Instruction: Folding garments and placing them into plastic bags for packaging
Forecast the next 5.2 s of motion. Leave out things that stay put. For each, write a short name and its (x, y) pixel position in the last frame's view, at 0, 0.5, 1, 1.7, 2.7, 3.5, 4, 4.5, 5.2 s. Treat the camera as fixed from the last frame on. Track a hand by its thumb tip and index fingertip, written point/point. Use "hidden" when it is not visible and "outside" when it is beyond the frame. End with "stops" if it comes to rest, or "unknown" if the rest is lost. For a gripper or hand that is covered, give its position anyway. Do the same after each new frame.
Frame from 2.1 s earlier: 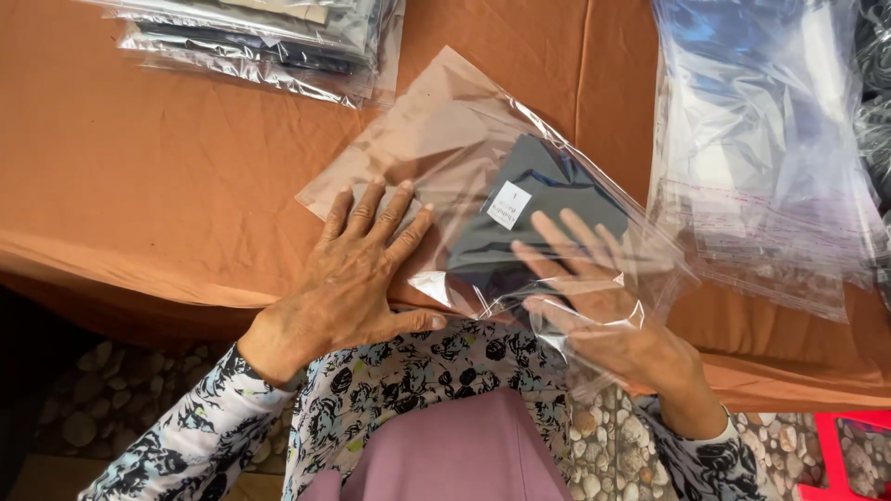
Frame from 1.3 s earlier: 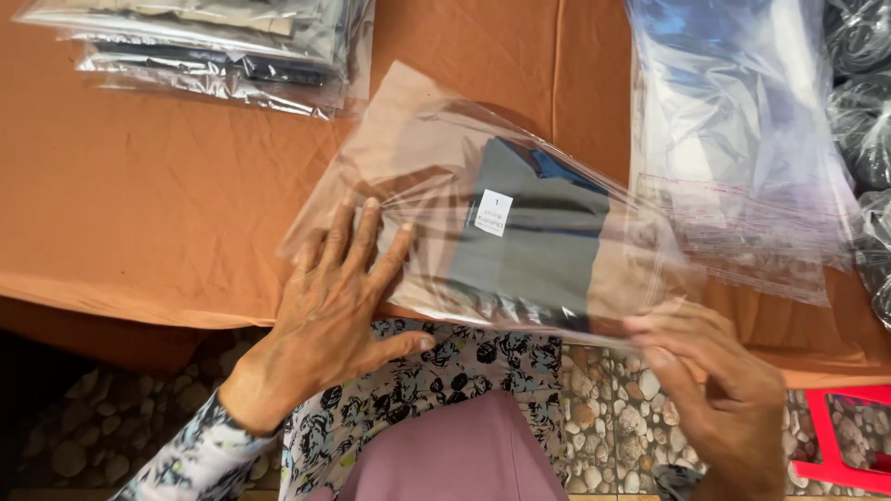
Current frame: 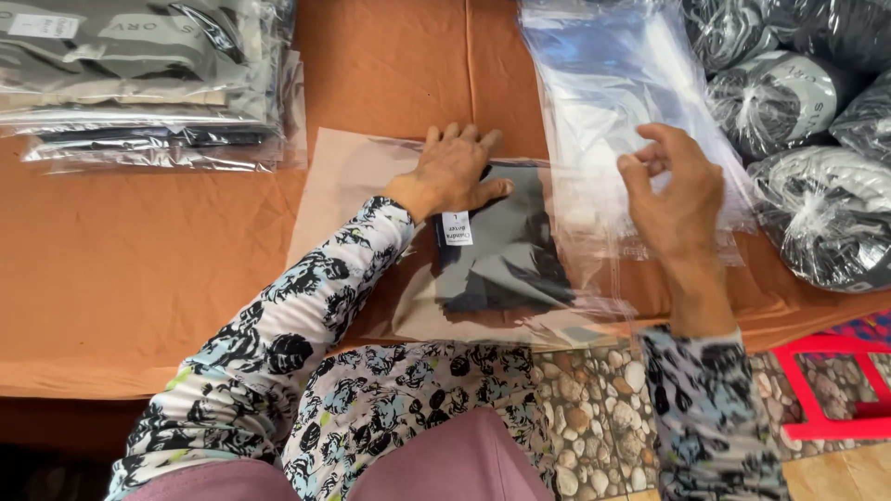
folded dark garment: (498, 239) (493, 253) (499, 240) (506, 256) (546, 209) (514, 212) (480, 200) (472, 209) (481, 211)
clear plastic bag: (459, 237) (450, 249) (451, 245) (459, 259) (571, 196) (520, 215) (482, 220) (465, 215) (478, 216)
left hand: (506, 188)/(497, 137) (531, 174)/(515, 170) (533, 147)/(514, 148) (531, 160)/(528, 162) (637, 61)/(627, 72) (428, 299)/(424, 230) (514, 299)/(498, 253) (599, 304)/(600, 294) (409, 141)/(386, 115)
right hand: (621, 160)/(634, 136) (611, 356)/(614, 338) (644, 329)/(628, 318) (590, 331)/(583, 329) (662, 292)/(660, 281) (633, 293)/(651, 290) (600, 286)/(605, 278) (642, 287)/(609, 250) (485, 191)/(495, 159)

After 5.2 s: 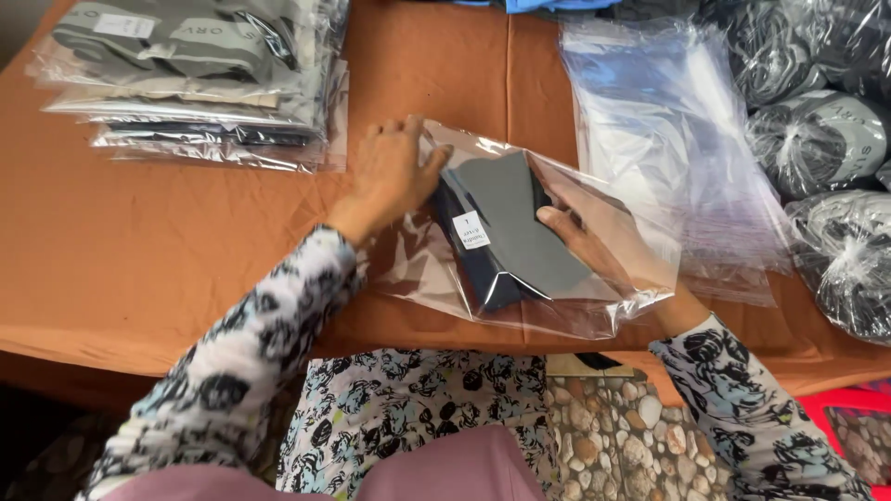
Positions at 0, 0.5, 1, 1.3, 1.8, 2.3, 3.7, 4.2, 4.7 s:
folded dark garment: (512, 230) (491, 239) (500, 234) (494, 236) (499, 231) (496, 237) (435, 234) (409, 225) (408, 225)
clear plastic bag: (508, 234) (499, 235) (500, 237) (489, 233) (493, 239) (491, 248) (455, 248) stops
left hand: (446, 156)/(426, 131) (430, 135)/(416, 130) (453, 136)/(438, 107) (475, 207)/(455, 143) (479, 227)/(454, 156) (473, 233)/(449, 169) (543, 352)/(577, 321) (544, 350)/(572, 311) (535, 367)/(555, 297)
right hand: (518, 210)/(529, 179) (504, 219)/(513, 206) (504, 198)/(519, 195) (486, 226)/(497, 185) (552, 207)/(551, 205) (523, 263)/(539, 183) (465, 290)/(431, 245) (426, 282)/(393, 237) (456, 264)/(422, 219)

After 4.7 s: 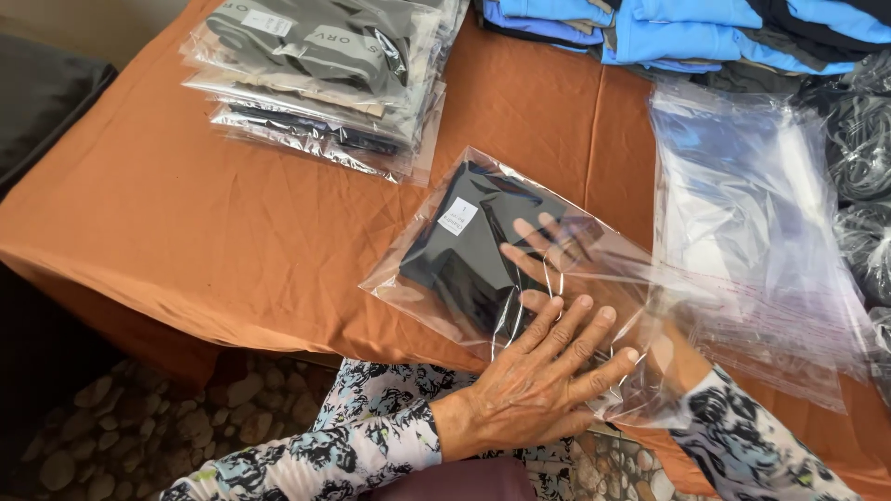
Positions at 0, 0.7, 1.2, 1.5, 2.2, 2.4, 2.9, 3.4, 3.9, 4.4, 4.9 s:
folded dark garment: (487, 248) (494, 253) (502, 261) (521, 278) (515, 279) (516, 282) (513, 281) (516, 296) (533, 306) (579, 287) (575, 290)
clear plastic bag: (526, 281) (558, 299) (576, 304) (617, 310) (589, 305) (591, 309) (586, 307) (584, 316) (599, 323) (605, 290) (595, 266)
left hand: (590, 416)/(629, 351) (461, 323)/(443, 220) (476, 354)/(469, 258) (494, 416)/(489, 309) (548, 311)/(546, 238) (548, 312)/(544, 241) (576, 221)/(562, 215) (579, 228)/(573, 215) (595, 232)/(580, 220) (605, 178)/(595, 188) (513, 176)/(503, 188)
right hand: (525, 295)/(504, 246) (756, 398)/(677, 385) (732, 422)/(723, 419) (773, 415)/(783, 412) (533, 416)/(557, 367) (541, 419)/(563, 376) (568, 423)/(542, 407) (569, 411)/(552, 410) (600, 428)/(593, 412) (678, 395)/(679, 386) (752, 325)/(749, 310)

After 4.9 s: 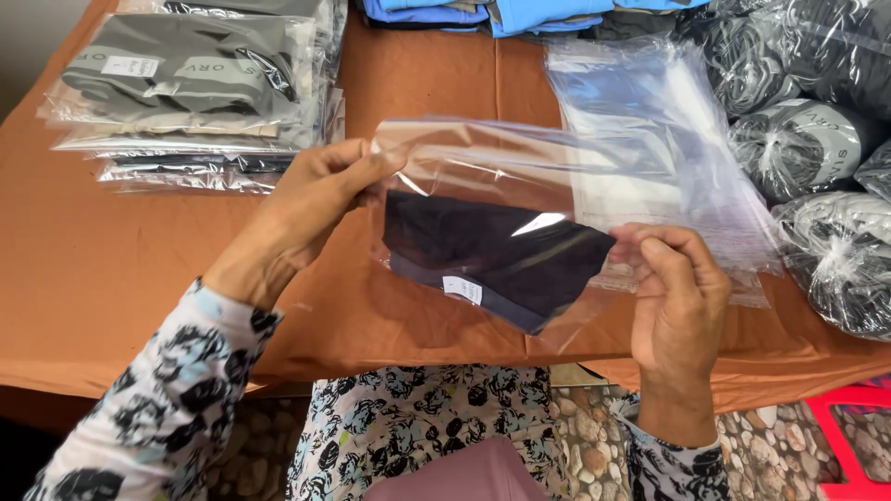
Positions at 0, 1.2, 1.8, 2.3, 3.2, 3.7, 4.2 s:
folded dark garment: (490, 257) (482, 252) (486, 252) (491, 250) (443, 234) (458, 249) (458, 249)
clear plastic bag: (501, 230) (493, 238) (495, 238) (499, 240) (450, 242) (462, 259) (462, 259)
left hand: (395, 163)/(390, 177) (367, 212)/(362, 202) (366, 221)/(354, 166) (365, 203)/(365, 194) (447, 149)/(516, 60) unknown
right hand: (650, 248)/(643, 236) (630, 222)/(633, 217) (619, 228)/(668, 185) (638, 227)/(660, 206) (543, 326)/(566, 282) (540, 332)/(573, 291) (540, 338)/(570, 296)

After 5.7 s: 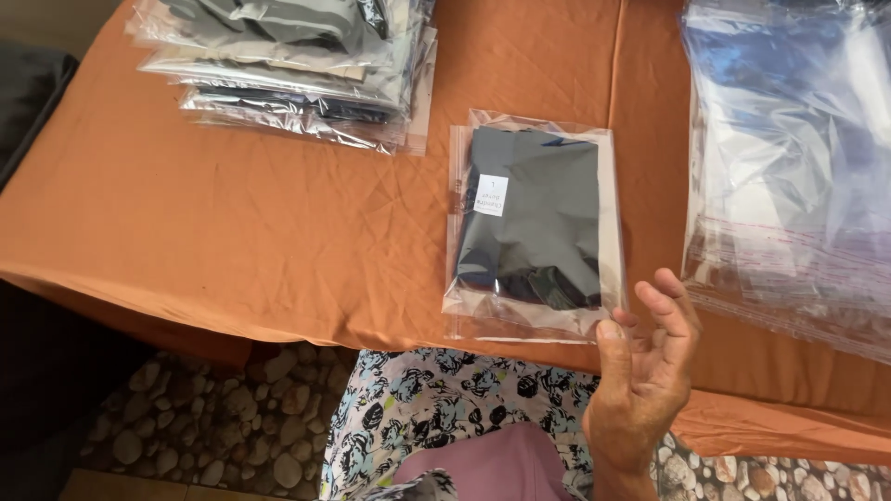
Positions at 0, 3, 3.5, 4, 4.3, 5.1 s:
folded dark garment: (532, 217) (532, 217) (532, 217) (532, 217) (532, 217) (497, 207)
clear plastic bag: (535, 227) (535, 227) (535, 227) (535, 227) (535, 227) (503, 219)
left hand: (552, 268)/(568, 267) (514, 343)/(586, 328) (579, 404)/(660, 403) (557, 430)/(592, 405) (432, 252)/(429, 239) (412, 252)/(431, 227)

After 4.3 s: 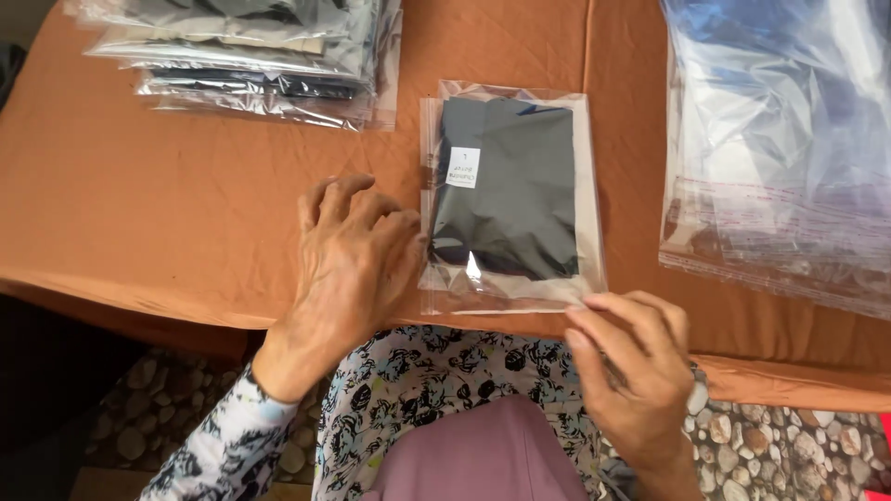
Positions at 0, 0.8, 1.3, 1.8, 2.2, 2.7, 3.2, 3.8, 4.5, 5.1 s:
folded dark garment: (504, 188) (489, 185) (486, 196) (498, 198) (498, 196) (502, 197) (496, 193) (496, 197) (502, 198) (506, 198)
clear plastic bag: (511, 199) (493, 197) (493, 205) (503, 208) (502, 207) (507, 212) (501, 209) (500, 211) (509, 209) (513, 206)
left hand: (418, 236)/(414, 224) (400, 238)/(417, 212) (400, 235)/(414, 207) (448, 176)/(437, 134) (484, 174)/(470, 114) (492, 171)/(479, 110) (498, 88)/(477, 105) (470, 100)/(471, 88) (474, 100)/(479, 99) (474, 89)/(482, 81)
right hand: (571, 330)/(573, 312) (446, 282)/(439, 273) (458, 301)/(454, 301) (459, 315)/(461, 292) (506, 344)/(521, 299) (503, 354)/(520, 306) (598, 145)/(592, 133) (583, 109)/(581, 105) (593, 96)/(607, 54) (606, 87)/(626, 32)

